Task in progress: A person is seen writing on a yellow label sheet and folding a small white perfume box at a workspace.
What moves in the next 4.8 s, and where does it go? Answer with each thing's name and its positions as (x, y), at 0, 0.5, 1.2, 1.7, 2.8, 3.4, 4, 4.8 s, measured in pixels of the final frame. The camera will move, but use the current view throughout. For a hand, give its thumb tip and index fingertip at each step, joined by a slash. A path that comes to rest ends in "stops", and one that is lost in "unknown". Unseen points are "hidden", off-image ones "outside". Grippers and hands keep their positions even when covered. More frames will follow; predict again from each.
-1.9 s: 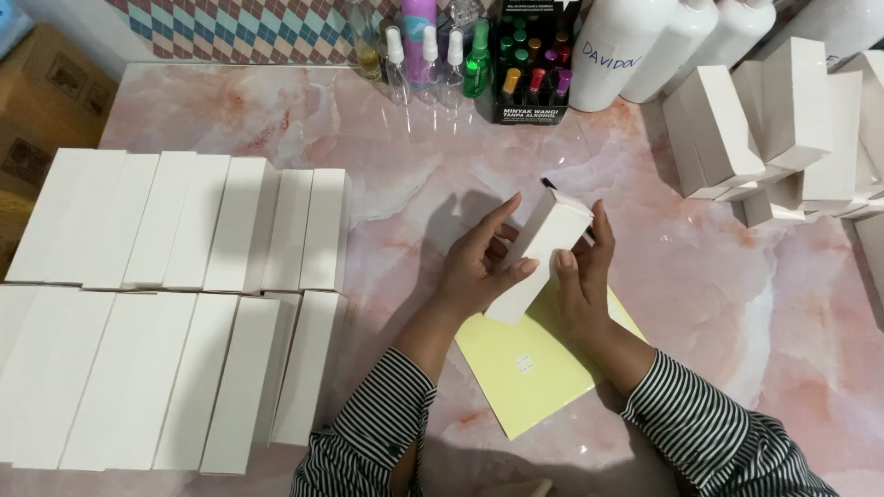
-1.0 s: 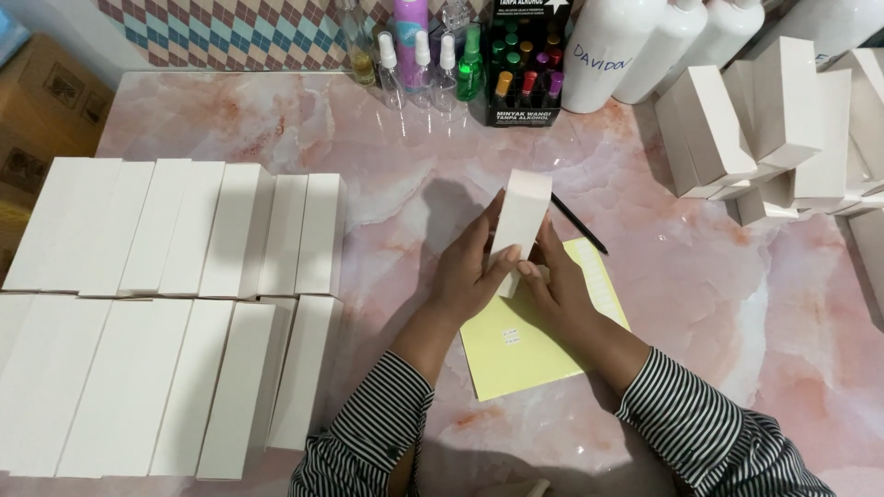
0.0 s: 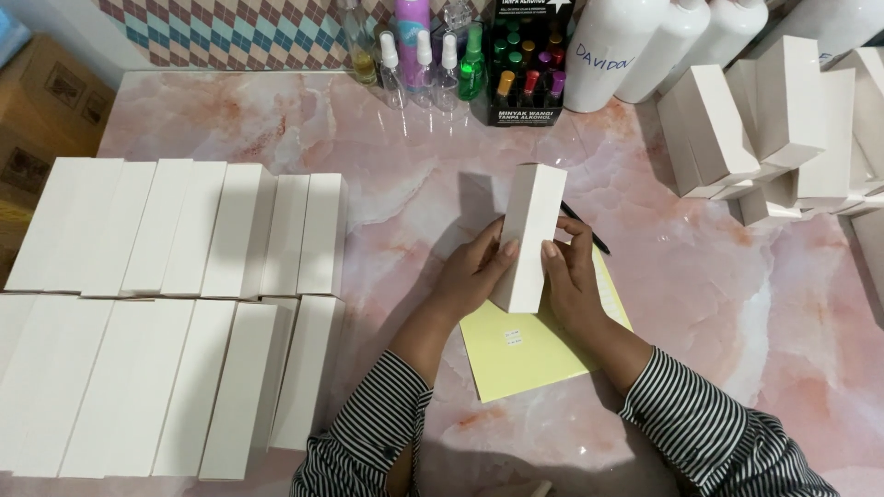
small white perfume box: (529, 237) (521, 223) (512, 221) (491, 248) (525, 287) (523, 272) (514, 266) (517, 297)
left hand: (519, 246)/(520, 215) (518, 243)/(507, 192) (524, 248)/(509, 232) (474, 223)/(487, 214) (509, 237)/(517, 206) (521, 247)/(500, 192) (529, 259)/(490, 187) (540, 292)/(539, 222)
right hand: (555, 245)/(557, 223) (528, 258)/(548, 210) (524, 264)/(542, 208) (522, 273)/(517, 227) (543, 250)/(543, 211) (543, 250)/(546, 207) (556, 241)/(541, 212) (594, 226)/(562, 238)

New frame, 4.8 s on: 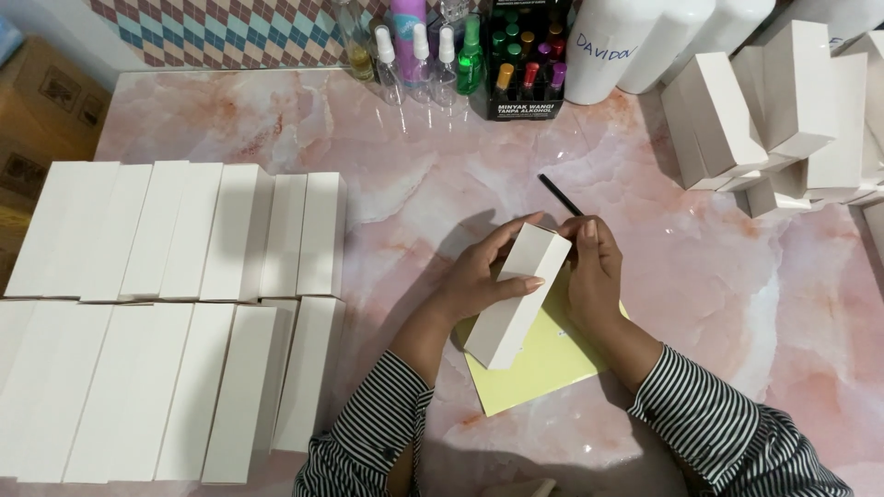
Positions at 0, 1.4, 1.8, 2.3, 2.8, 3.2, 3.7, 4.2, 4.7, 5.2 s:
small white perfume box: (518, 295) (520, 239) (517, 243) (515, 250) (517, 261) (521, 275) (521, 265) (516, 278) (521, 284) (507, 287)
black pen: (569, 204) (569, 204) (569, 204) (569, 204) (569, 204) (569, 204) (569, 204) (569, 204) (580, 211) (657, 257)
left hand: (541, 290)/(539, 218) (523, 240)/(518, 192) (507, 239)/(496, 193) (510, 236)/(494, 190) (513, 240)/(486, 185) (517, 246)/(505, 194) (519, 246)/(490, 187) (505, 233)/(499, 199) (521, 246)/(504, 199) (507, 245)/(499, 201)
right hand: (596, 221)/(563, 234) (552, 247)/(553, 205) (538, 248)/(523, 214) (538, 246)/(519, 226) (520, 257)/(521, 209) (534, 251)/(542, 203) (548, 244)/(534, 214) (531, 255)/(526, 217) (600, 232)/(599, 202) (611, 243)/(624, 244)

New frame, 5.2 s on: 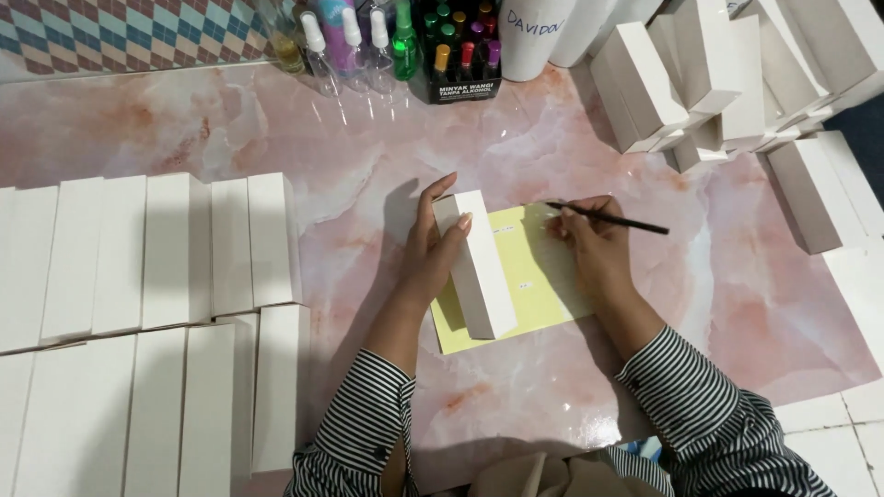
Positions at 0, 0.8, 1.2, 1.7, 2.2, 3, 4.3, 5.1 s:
black pen: (608, 218) (600, 231) (593, 234) (591, 234) (593, 235) (595, 235) (597, 235) (576, 193)
left hand: (470, 223)/(456, 182) (481, 238)/(473, 195) (483, 236)/(475, 195) (484, 237)/(477, 196) (484, 239)/(477, 197) (485, 239)/(478, 197) (488, 239)/(480, 198) (487, 233)/(475, 190)
right hand: (565, 211)/(577, 210) (548, 220)/(570, 233) (543, 222)/(560, 235) (544, 222)/(561, 235) (548, 220)/(562, 235) (549, 220)/(562, 234) (556, 226)/(567, 233) (561, 216)/(575, 199)

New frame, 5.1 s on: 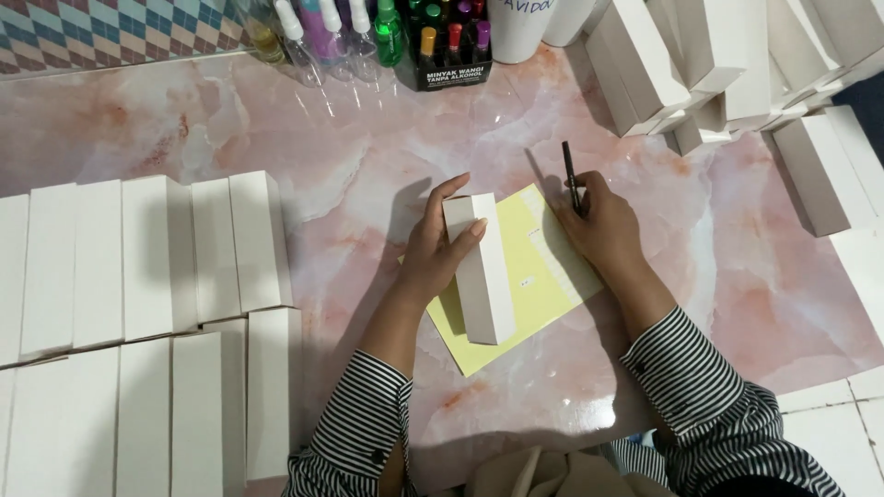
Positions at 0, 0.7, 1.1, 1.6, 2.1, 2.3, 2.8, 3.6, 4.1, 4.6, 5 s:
small white perfume box: (479, 268) (478, 259) (478, 259) (478, 259) (476, 254) (446, 216) (505, 241) (513, 226) (512, 226) (514, 225) (451, 216)
small white sticker label: hidden hidden hidden hidden hidden (539, 221) (580, 235) (606, 225) stops
left hand: (479, 230)/(466, 184) (477, 221)/(459, 174) (478, 222)/(459, 175) (477, 221)/(459, 174) (473, 222)/(452, 174) (449, 217)/(385, 169) (502, 242)/(506, 230) (531, 240)/(537, 229) (530, 239)/(538, 229) (524, 239)/(527, 221) (414, 187)/(374, 156)
right hand: (557, 207)/(572, 188) (551, 237)/(544, 229) (552, 238)/(546, 228) (552, 236)/(548, 227) (543, 234)/(548, 230) (551, 220)/(554, 216) (577, 245)/(578, 254) (554, 248)/(557, 252) (543, 264)/(569, 243) (563, 238)/(584, 234) (504, 296)/(476, 248)

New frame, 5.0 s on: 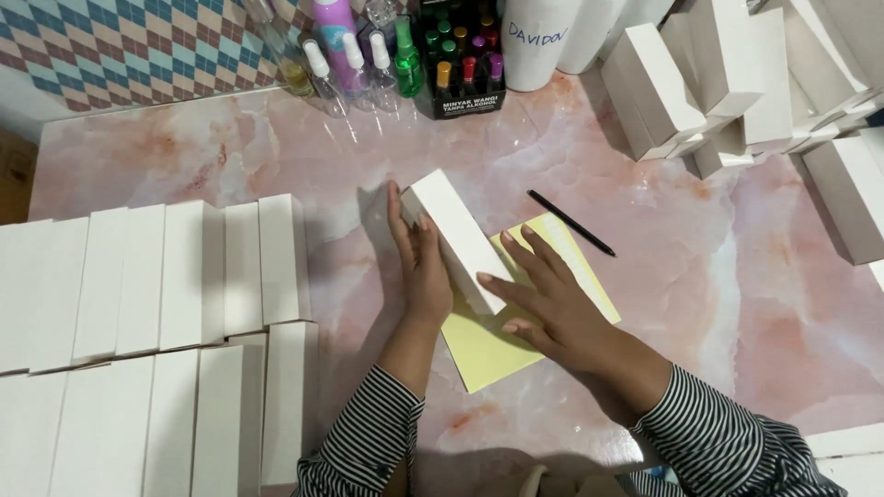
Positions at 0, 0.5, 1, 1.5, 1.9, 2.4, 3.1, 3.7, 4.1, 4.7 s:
small white perfume box: (456, 242) (505, 293) (492, 281) (496, 286) (506, 281) (497, 271) (464, 237) (532, 266) (520, 256) (506, 254)
left hand: (421, 214)/(386, 184) (521, 281)/(517, 204) (493, 239)/(507, 215) (491, 237)/(513, 230) (516, 273)/(528, 245) (484, 228)/(505, 231) (459, 239)/(447, 195) (533, 297)/(526, 236) (492, 254)/(513, 263) (512, 280)/(465, 212)
right hand: (505, 320)/(478, 273) (531, 277)/(535, 224) (508, 291)/(533, 216) (525, 270)/(548, 208) (530, 270)/(550, 204) (501, 309)/(493, 258) (494, 314)/(497, 252) (548, 289)/(573, 232) (519, 295)/(544, 229) (525, 278)/(531, 232)

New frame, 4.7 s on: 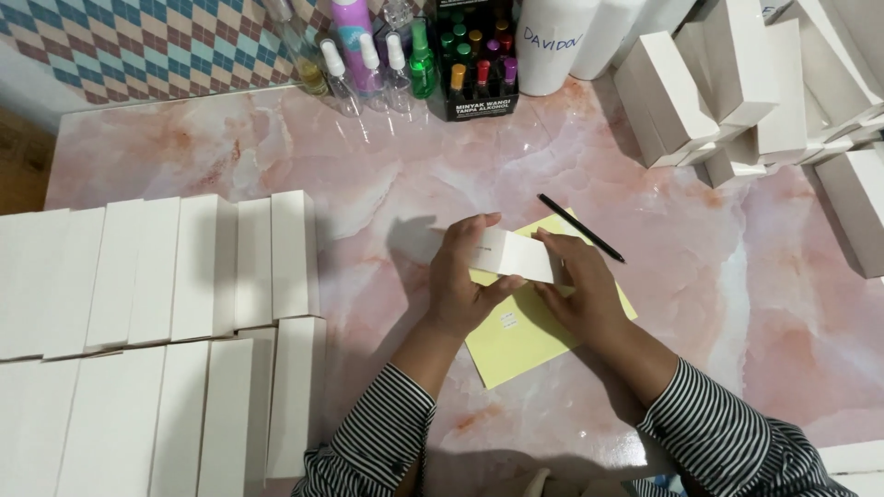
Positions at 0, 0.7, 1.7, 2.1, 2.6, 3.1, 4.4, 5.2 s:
small white perfume box: (517, 257) (534, 218) (448, 294) (317, 234) (260, 228) (248, 239) (250, 254) (250, 254)
left hand: (524, 283)/(478, 214) (502, 278)/(461, 229) (429, 383)/(421, 355) (308, 367)/(287, 284) (266, 300)/(250, 239) (264, 317)/(242, 253) (560, 343)/(568, 274) (575, 328)/(586, 269)
right hand: (534, 281)/(542, 235) (570, 248)/(604, 207) (453, 388)/(468, 314) (307, 368)/(317, 275) (257, 285)/(259, 232) (248, 294)/(242, 250) (541, 347)/(543, 296) (572, 337)/(566, 290)

